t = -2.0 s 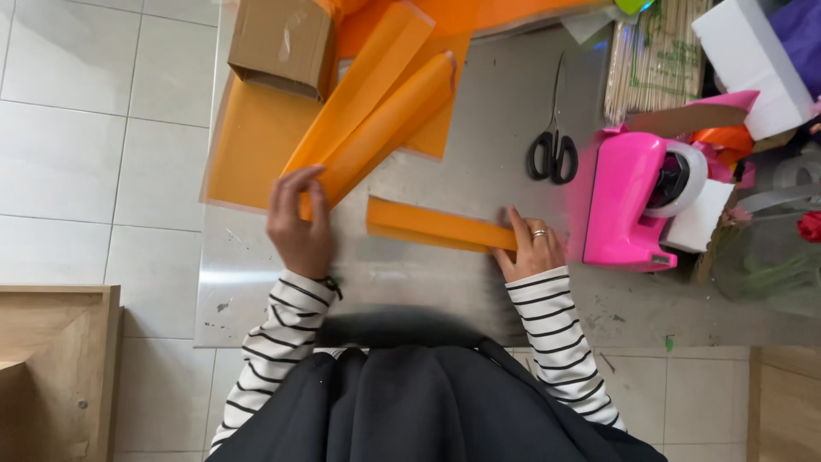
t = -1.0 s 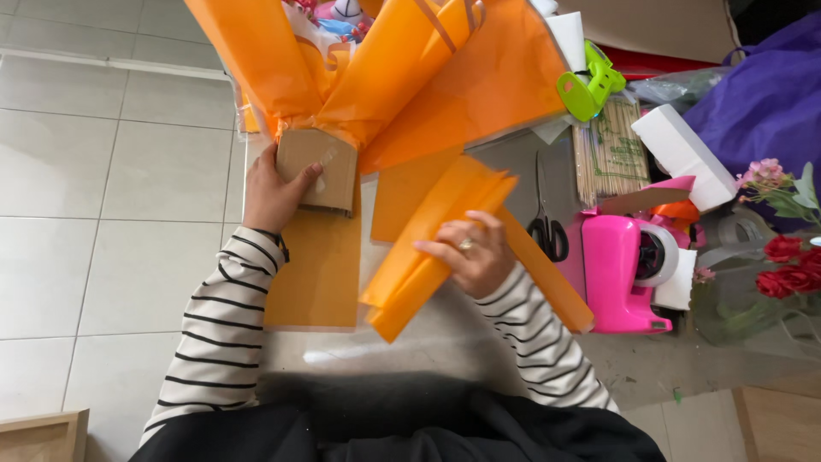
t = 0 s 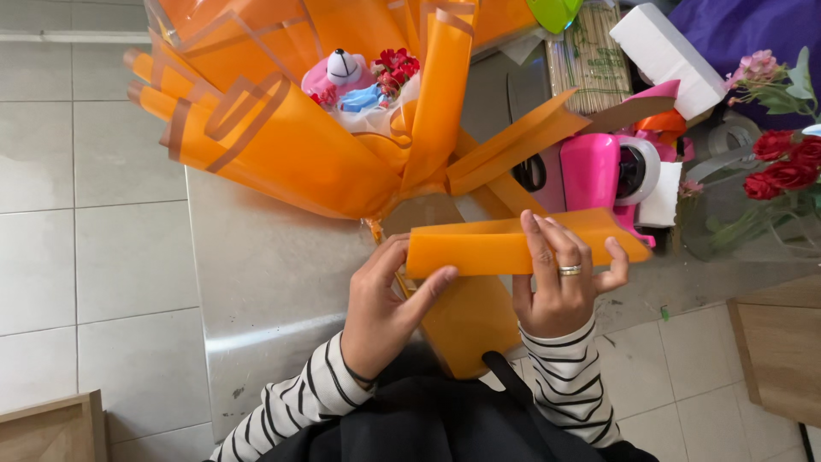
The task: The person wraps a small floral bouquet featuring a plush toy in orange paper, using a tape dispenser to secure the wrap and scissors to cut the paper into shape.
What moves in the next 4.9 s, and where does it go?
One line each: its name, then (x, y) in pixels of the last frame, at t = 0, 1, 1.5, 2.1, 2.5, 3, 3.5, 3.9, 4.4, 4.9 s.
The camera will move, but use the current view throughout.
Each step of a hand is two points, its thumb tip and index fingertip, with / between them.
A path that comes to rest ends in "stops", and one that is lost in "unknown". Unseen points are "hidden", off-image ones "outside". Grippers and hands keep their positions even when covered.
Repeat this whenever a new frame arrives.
orange-wrapped bouquet with plush toy: (391, 160) (384, 163) (384, 158) (389, 148) (389, 145) (398, 135) (399, 135) (400, 139) (395, 140) (396, 146)
folded orange paper strip: (520, 246) (450, 283) (453, 288) (447, 291) (444, 288) (446, 279) (456, 276) (459, 273) (452, 273) (448, 277)
left hand: (456, 273)/(437, 245) (407, 214)/(378, 208) (417, 239)/(406, 202) (409, 223)/(407, 186) (409, 223)/(407, 188) (423, 223)/(410, 184) (434, 221)/(420, 181) (434, 220)/(420, 183) (427, 220)/(413, 182) (422, 220)/(410, 184)
right hand: (534, 254)/(522, 215) (421, 209)/(429, 211) (420, 207)/(410, 191) (426, 203)/(411, 181) (422, 201)/(411, 182) (610, 227)/(605, 226) (645, 229)/(648, 233) (659, 234)/(657, 244) (593, 279)/(593, 287) (425, 172)/(435, 174)

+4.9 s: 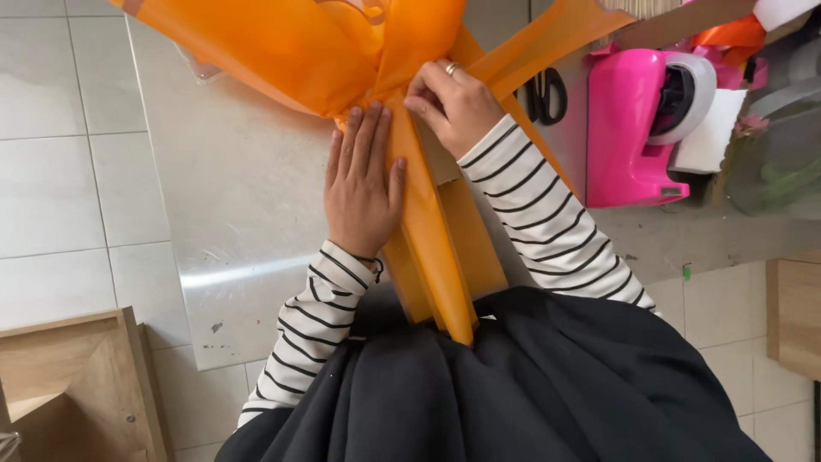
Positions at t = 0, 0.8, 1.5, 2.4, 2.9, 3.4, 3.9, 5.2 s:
folded orange paper strip: (523, 128) (523, 128) (523, 128) (523, 128) (523, 128) (523, 128) (523, 128) (510, 36)
left hand: (400, 157)/(387, 111) (395, 154)/(383, 108) (412, 160)/(417, 93) (407, 160)/(408, 100) (398, 158)/(383, 122) (391, 154)/(381, 129) (394, 159)/(388, 119) (398, 154)/(370, 102)
right hand: (406, 96)/(420, 99) (434, 85)/(469, 94) (672, 173)/(673, 181) (561, 220)/(550, 223) (363, 106)/(366, 98) (362, 100)/(373, 100) (364, 99)/(410, 77) (484, 129)/(490, 108)

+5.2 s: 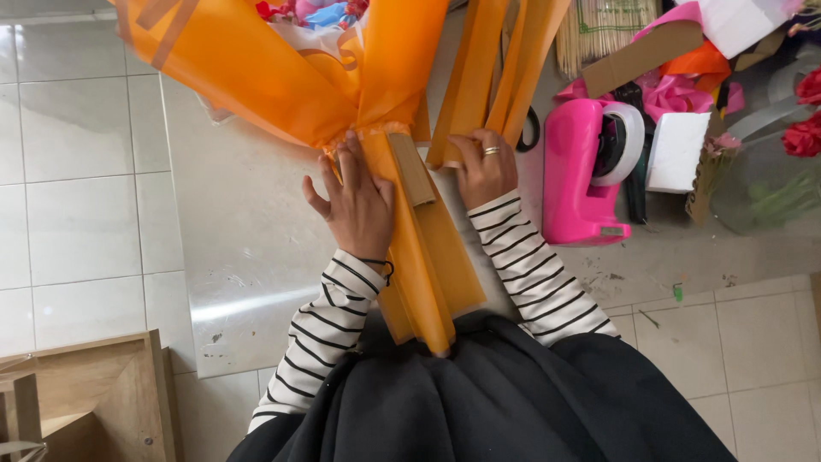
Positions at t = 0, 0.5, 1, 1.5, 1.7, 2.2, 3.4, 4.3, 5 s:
folded orange paper strip: (408, 244) (401, 220) stops
folded orange paper strip: (467, 77) (315, 234) (278, 265) (330, 260) (343, 257) (343, 242) (364, 235) (358, 234) (364, 238)
left hand: (373, 179)/(346, 136) (263, 159)/(317, 149) (335, 259)/(321, 229) (311, 150)/(318, 155) (318, 155)/(327, 162) (309, 140)/(316, 141) (325, 122)/(314, 147) (324, 122)/(318, 137) (326, 123)/(319, 140)
right hand: (446, 155)/(452, 138) (376, 378)/(362, 377) (375, 286)/(371, 185) (330, 171)/(355, 174) (339, 158)/(360, 159) (333, 137)/(352, 141) (644, 222)/(648, 230) (623, 246)/(617, 254) (488, 198)/(479, 183)

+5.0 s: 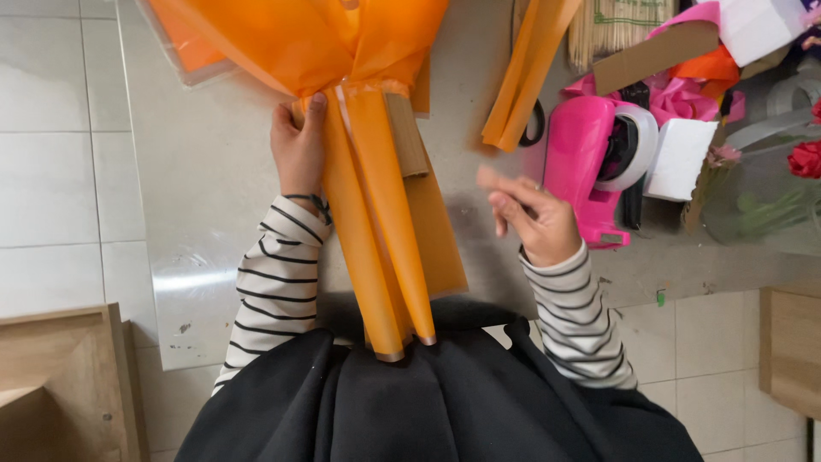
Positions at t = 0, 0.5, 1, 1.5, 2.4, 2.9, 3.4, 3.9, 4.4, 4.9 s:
orange-wrapped bouquet with plush toy: (346, 49) (325, 56) (323, 50) (318, 51) (355, 48) (347, 41) (352, 37) (344, 44) (306, 52) (299, 54)
folded orange paper strip: (357, 228) (347, 227) (351, 223) (350, 224) (360, 228) (358, 222) (360, 217) (358, 222) (344, 229) (338, 229)
left hand: (320, 96)/(310, 114) (309, 97)/(303, 124) (305, 94)/(304, 115) (309, 94)/(305, 118) (316, 110)/(315, 112) (304, 104)/(306, 106) (302, 107)/(305, 116) (264, 110)/(269, 119) (250, 104)/(288, 122) (226, 103)/(282, 108)
right hand: (496, 197)/(487, 180) (323, 92)/(311, 18) (332, 83)/outside (355, 104)/(311, 91) (622, 222)/(629, 216) (635, 241)/(626, 247) (614, 258)/(598, 253) (535, 205)/(525, 197) (291, 87)/(279, 8) (289, 96)/(264, 14)

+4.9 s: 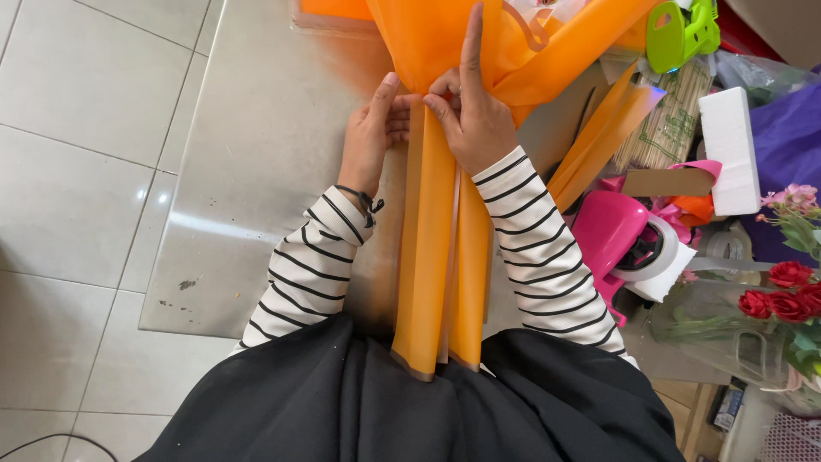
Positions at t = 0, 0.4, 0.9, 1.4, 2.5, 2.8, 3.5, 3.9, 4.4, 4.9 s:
orange-wrapped bouquet with plush toy: (464, 62) (463, 63) (467, 59) (471, 58) (478, 60) (483, 65) (497, 62) (505, 67) stops
folded orange paper strip: (428, 237) (426, 238) (424, 238) (424, 236) (425, 237) (427, 235) (457, 234) (464, 237) (451, 234) (456, 237)
left hand: (391, 77)/(424, 103) (408, 94)/(409, 104) (408, 91)/(407, 105) (426, 106)/(413, 99) (422, 102)/(418, 109) (428, 101)/(421, 104) (402, 90)/(418, 98) (420, 89)/(412, 111) (423, 96)/(411, 106) (417, 118)/(409, 76)
right hand: (432, 93)/(480, 19) (430, 96)/(463, 25) (423, 92)/(455, 25) (438, 99)/(467, 27) (501, 117)/(548, 106) (496, 128)/(519, 124) (539, 151)/(540, 145) (499, 138)/(505, 106) (498, 142)/(501, 116) (499, 142)/(501, 120)

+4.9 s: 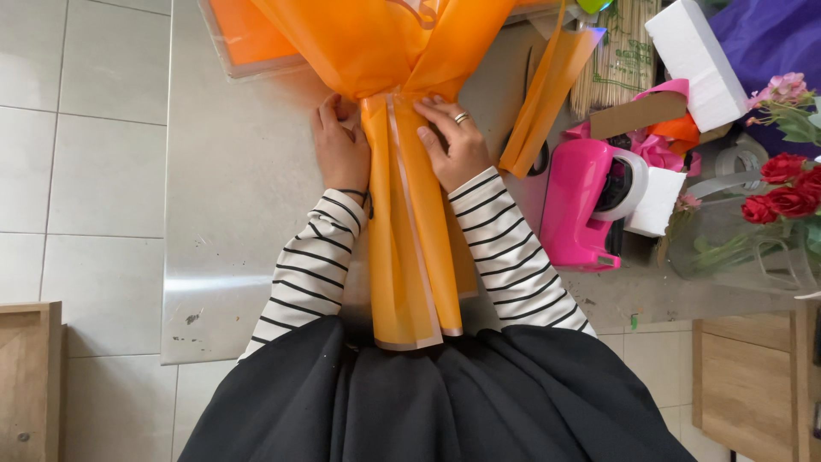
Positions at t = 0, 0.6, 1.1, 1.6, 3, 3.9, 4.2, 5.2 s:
orange-wrapped bouquet with plush toy: (400, 58) (431, 61) (431, 61) (431, 61) (376, 50) (373, 47) (371, 56) (374, 56)
folded orange paper strip: (395, 221) (343, 247) stops
folded orange paper strip: (548, 98) (548, 95) (569, 200) (495, 213) (379, 234) (398, 228) (392, 224) (381, 224)
left hand: (359, 128)/(337, 94) (378, 118)/(385, 100) (588, 222)/(579, 203) (441, 125)/(444, 104) (383, 147)/(393, 129) (394, 148)/(394, 119) (385, 142)/(395, 112) (378, 133)/(387, 105)
right hand: (418, 126)/(414, 106) (518, 172)/(530, 148) (585, 233)/(595, 228) (509, 99)/(509, 93) (413, 115)/(412, 125) (404, 112)/(406, 122) (399, 126)/(401, 137) (399, 127)/(432, 98)

